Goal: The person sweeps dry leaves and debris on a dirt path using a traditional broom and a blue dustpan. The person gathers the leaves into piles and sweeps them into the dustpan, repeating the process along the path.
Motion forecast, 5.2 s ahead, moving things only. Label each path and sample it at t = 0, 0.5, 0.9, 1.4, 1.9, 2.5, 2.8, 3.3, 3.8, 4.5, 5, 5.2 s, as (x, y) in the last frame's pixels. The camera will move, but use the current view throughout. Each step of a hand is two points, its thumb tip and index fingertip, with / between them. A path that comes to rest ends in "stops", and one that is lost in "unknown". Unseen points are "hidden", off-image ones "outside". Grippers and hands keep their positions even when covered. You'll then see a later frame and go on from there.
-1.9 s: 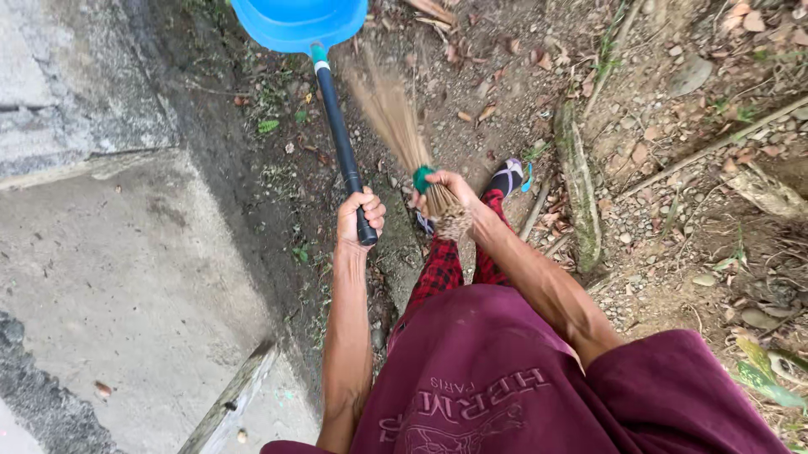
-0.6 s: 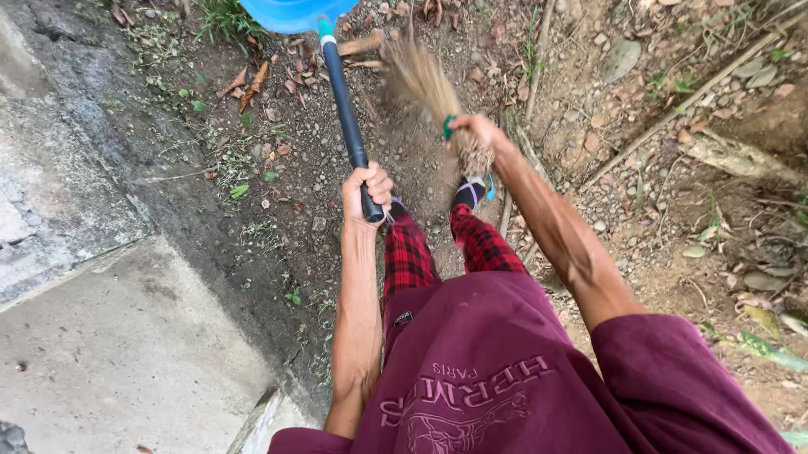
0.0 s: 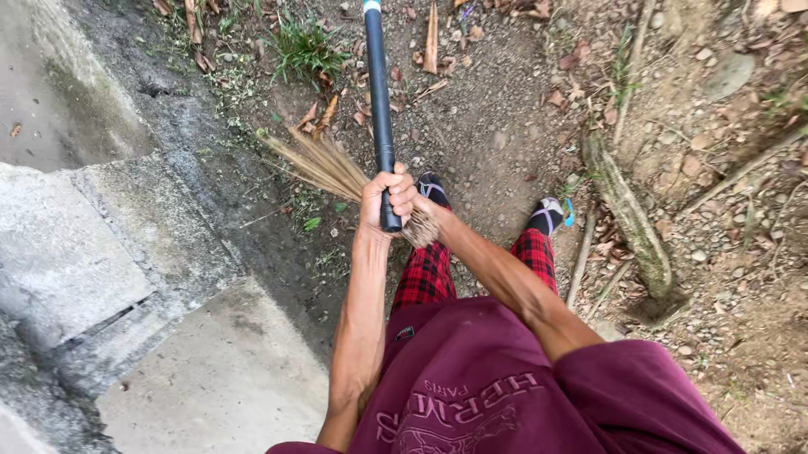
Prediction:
blue dustpan with long dark handle: (380, 95) (339, 81) (336, 78) (375, 54) (399, 22) outside outside outside outside outside outside outside
straw stick broom with green band: (341, 177) (392, 131) (330, 112) (411, 125) (445, 135) (532, 70) outside outside outside outside outside outside
left hand: (395, 174)/(397, 167) (353, 156)/(356, 151) (346, 150)/(350, 145) (372, 133)/(376, 128) (396, 118)/(400, 114) (452, 76)/(455, 73) (457, 53)/(462, 50) outside outside outside outside outside
right hand: (391, 203)/(386, 213) (397, 185)/(391, 189) (359, 155)/(349, 162) (422, 135)/(417, 143) (465, 150)/(458, 155) (563, 94)/(546, 92) (580, 42)/(572, 44) outside outside outside (605, 3)/(593, 9) (589, 38)/(588, 35)

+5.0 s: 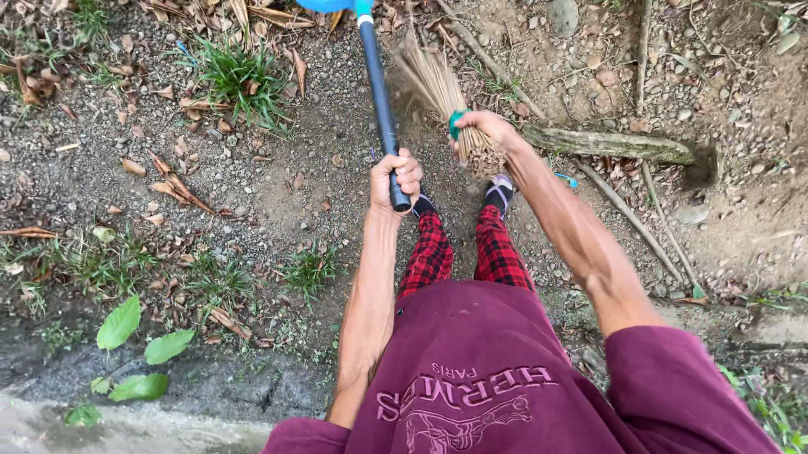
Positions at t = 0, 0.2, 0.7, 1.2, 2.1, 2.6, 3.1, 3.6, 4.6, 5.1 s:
blue dustpan with long dark handle: (376, 78) (394, 87) (432, 89) (460, 54) outside outside (767, 61) (692, 50) outside outside
straw stick broom with green band: (446, 101) (446, 106) (509, 92) (535, 90) (600, 14) (752, 68) outside outside (719, 21) outside
left hand: (402, 158)/(401, 154) (414, 157)/(413, 153) (455, 154)/(452, 152) (499, 128)/(495, 129) (525, 92)/(522, 92) (655, 103)/(641, 107) (712, 164)/(700, 168) (682, 141)/(673, 148) (608, 56)/(596, 66) (573, 47)/(564, 50)
right hand: (458, 125)/(452, 126) (472, 155)/(467, 145) (530, 115)/(524, 116) (552, 100)/(553, 110) (618, 51)/(592, 59) (702, 111)/(681, 108) outside outside/(798, 156) (720, 81)/(688, 80) (695, 1)/(665, 0)

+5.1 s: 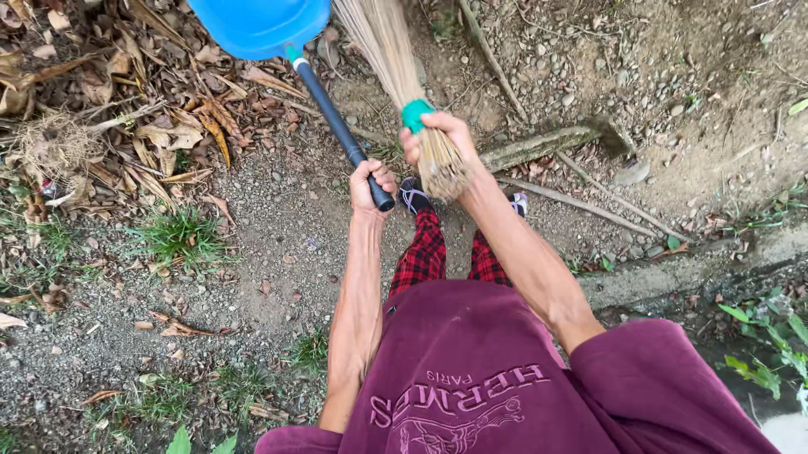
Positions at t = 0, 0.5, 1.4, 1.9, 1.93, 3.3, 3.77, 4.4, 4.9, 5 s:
blue dustpan with long dark handle: (294, 55) (291, 49) (292, 63) (280, 85) (282, 87) (198, 89) (159, 67) (149, 64) (145, 72) (146, 73)
straw stick broom with green band: (404, 86) (420, 75) (398, 98) (393, 113) (393, 114) (338, 158) (283, 117) (272, 119) (255, 143) (260, 144)
left hand: (377, 160)/(371, 166) (372, 149)/(367, 156) (369, 165)/(363, 173) (362, 175)/(358, 183) (362, 175)/(358, 184) (278, 188)/(273, 196) (247, 178)/(242, 184) (234, 170)/(230, 179) stops
right hand: (427, 119)/(408, 121) (448, 117)/(432, 115) (401, 142)/(394, 148) (393, 140)/(385, 155) (399, 145)/(390, 159) (346, 199)/(333, 203) (300, 156)/(297, 152) (266, 152)/(264, 153) (267, 177)/(254, 183) (256, 174)/(247, 188)

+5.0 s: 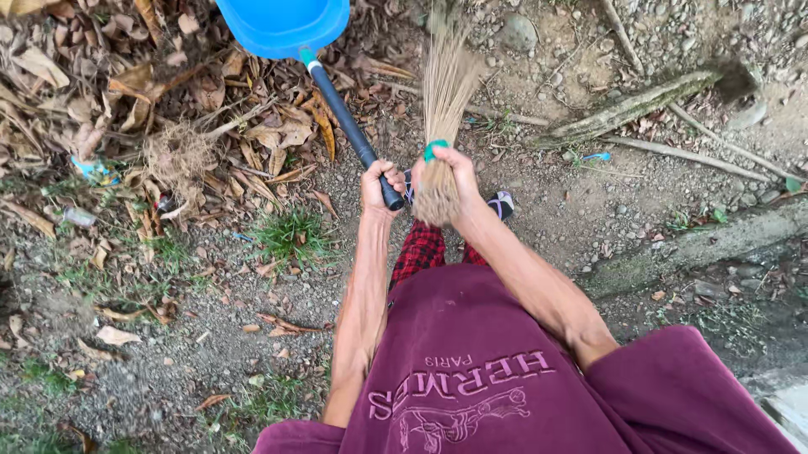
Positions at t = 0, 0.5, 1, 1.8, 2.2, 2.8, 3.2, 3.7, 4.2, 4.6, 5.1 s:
blue dustpan with long dark handle: (308, 59) (291, 137) (338, 192) (309, 262) (307, 295) (304, 365) (301, 395) (270, 421) (250, 431) (243, 442) (240, 446)
straw stick broom with green band: (442, 116) (424, 131) (410, 126) (384, 217) (325, 228) (301, 305) (311, 328) (290, 378) (279, 420) (259, 392) (293, 425)
left hand: (389, 159)/(383, 166) (358, 171)/(351, 172) (417, 207)/(415, 213) (385, 254)/(386, 260) (368, 287)/(371, 291) (352, 349)/(352, 350) (339, 374)/(340, 375) (313, 400)/(314, 399) (282, 416)/(287, 417) (274, 431)/(276, 432) (262, 441)/(263, 439)
right hand: (440, 148)/(423, 165) (475, 164)/(457, 174) (443, 143)/(439, 148) (421, 220)/(418, 218) (348, 246)/(351, 244) (322, 317)/(313, 304) (321, 329)/(329, 323) (295, 373)/(304, 373) (293, 390)/(303, 388) (277, 393)/(289, 391) (305, 413)/(312, 411)

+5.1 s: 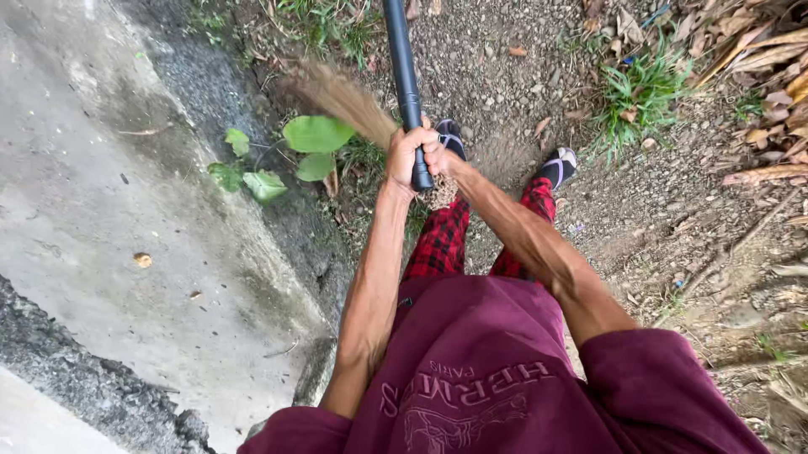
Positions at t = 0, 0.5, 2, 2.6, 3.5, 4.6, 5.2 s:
blue dustpan with long dark handle: (405, 78) (311, 90) (316, 223) (311, 149) (336, 63) outside outside
straw stick broom with green band: (370, 121) (375, 184) (407, 156) (473, 114) (399, 105) outside outside
left hand: (431, 131)/(425, 126) (338, 155)/(334, 146) (359, 276)/(352, 269) (349, 225)/(344, 216) (356, 135)/(353, 125) outside outside
right hand: (405, 150)/(400, 154) (390, 201)/(390, 209) (399, 183)/(399, 176) (462, 138)/(458, 136) (417, 119)/(412, 117) outside outside

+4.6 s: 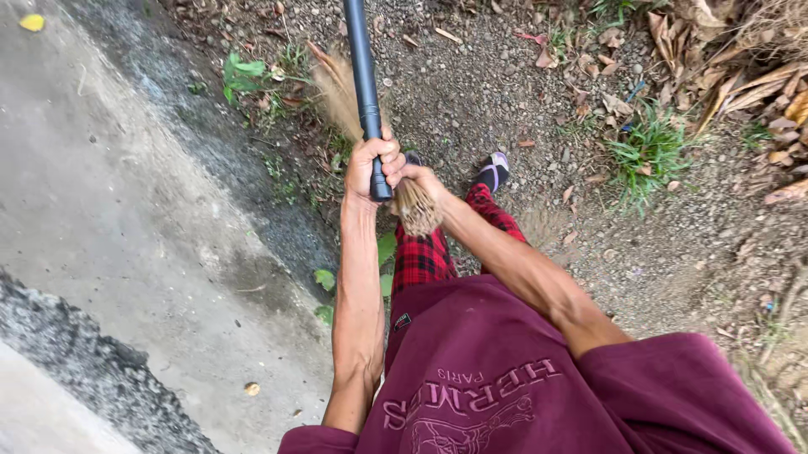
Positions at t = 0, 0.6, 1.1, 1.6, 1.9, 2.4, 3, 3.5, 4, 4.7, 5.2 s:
blue dustpan with long dark handle: (365, 83) outside outside outside outside outside outside outside outside outside outside
straw stick broom with green band: (355, 124) (402, 73) (507, 17) outside outside outside outside outside outside outside outside
left hand: (387, 143)/(385, 136) (334, 71)/(337, 63) (336, 22)/(339, 13) outside outside outside outside outside outside outside outside
right hand: (394, 168)/(387, 171) (377, 124)/(377, 124) (485, 40)/(482, 43) outside outside/(432, 3) outside outside outside outside outside outside

